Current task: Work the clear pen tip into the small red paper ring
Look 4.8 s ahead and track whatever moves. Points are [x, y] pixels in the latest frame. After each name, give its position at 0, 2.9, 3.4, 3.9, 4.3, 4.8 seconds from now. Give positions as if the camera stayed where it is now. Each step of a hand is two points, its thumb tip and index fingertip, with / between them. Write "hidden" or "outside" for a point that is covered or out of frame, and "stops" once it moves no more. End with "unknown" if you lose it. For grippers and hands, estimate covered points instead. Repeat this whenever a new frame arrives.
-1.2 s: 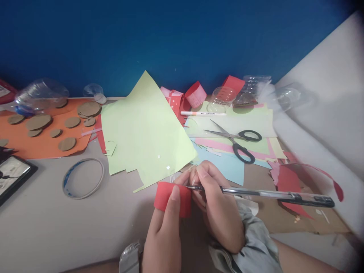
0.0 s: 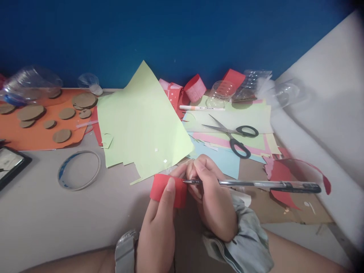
clear pen with black grip: [250, 185] [258, 189] [263, 195] [262, 194] [258, 189] [257, 193]
right hand: [189, 156]/[195, 181] [182, 158]/[191, 185] [184, 161]/[189, 186] [183, 162]/[190, 186] [184, 164]/[191, 187] [189, 152]/[193, 178]

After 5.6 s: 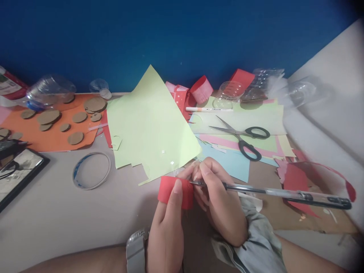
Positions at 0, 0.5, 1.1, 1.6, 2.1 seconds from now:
left hand: [178, 172]/[191, 169] [181, 171]/[192, 168] [179, 173]/[190, 169] [178, 172]/[185, 164] [177, 173]/[186, 165]
right hand: [193, 156]/[200, 181] [192, 157]/[200, 181] [193, 161]/[198, 184] [193, 162]/[199, 187] [194, 164]/[198, 186]

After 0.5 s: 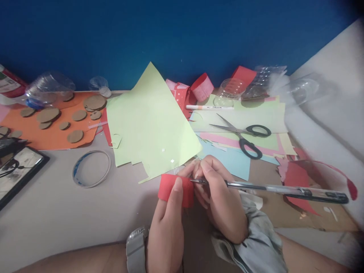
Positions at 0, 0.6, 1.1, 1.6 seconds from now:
left hand: [181, 170]/[192, 167] [180, 171]/[191, 168] [179, 171]/[186, 163] [178, 171]/[186, 164]

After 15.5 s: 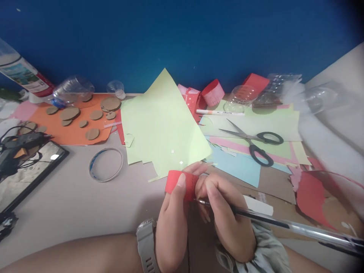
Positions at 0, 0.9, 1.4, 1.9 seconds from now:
clear pen with black grip: [276, 222] [291, 222] [283, 220] [279, 221]
left hand: [184, 168]/[204, 164] [186, 175]/[195, 164] [186, 172]/[192, 162] [184, 173]/[194, 175]
right hand: [206, 178]/[206, 208] [213, 172]/[210, 202] [194, 175]/[203, 202] [194, 176]/[201, 202]

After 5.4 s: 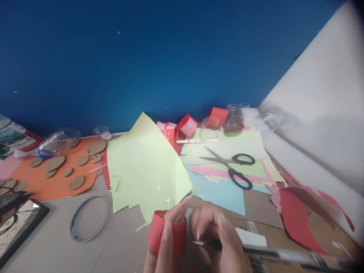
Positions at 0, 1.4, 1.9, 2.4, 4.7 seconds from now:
clear pen with black grip: [270, 254] [253, 241] [245, 228] [248, 236] [252, 239]
right hand: [213, 216]/[196, 245] [189, 195]/[191, 218] [189, 193]/[191, 218] [188, 195]/[196, 223] [179, 199]/[195, 226]

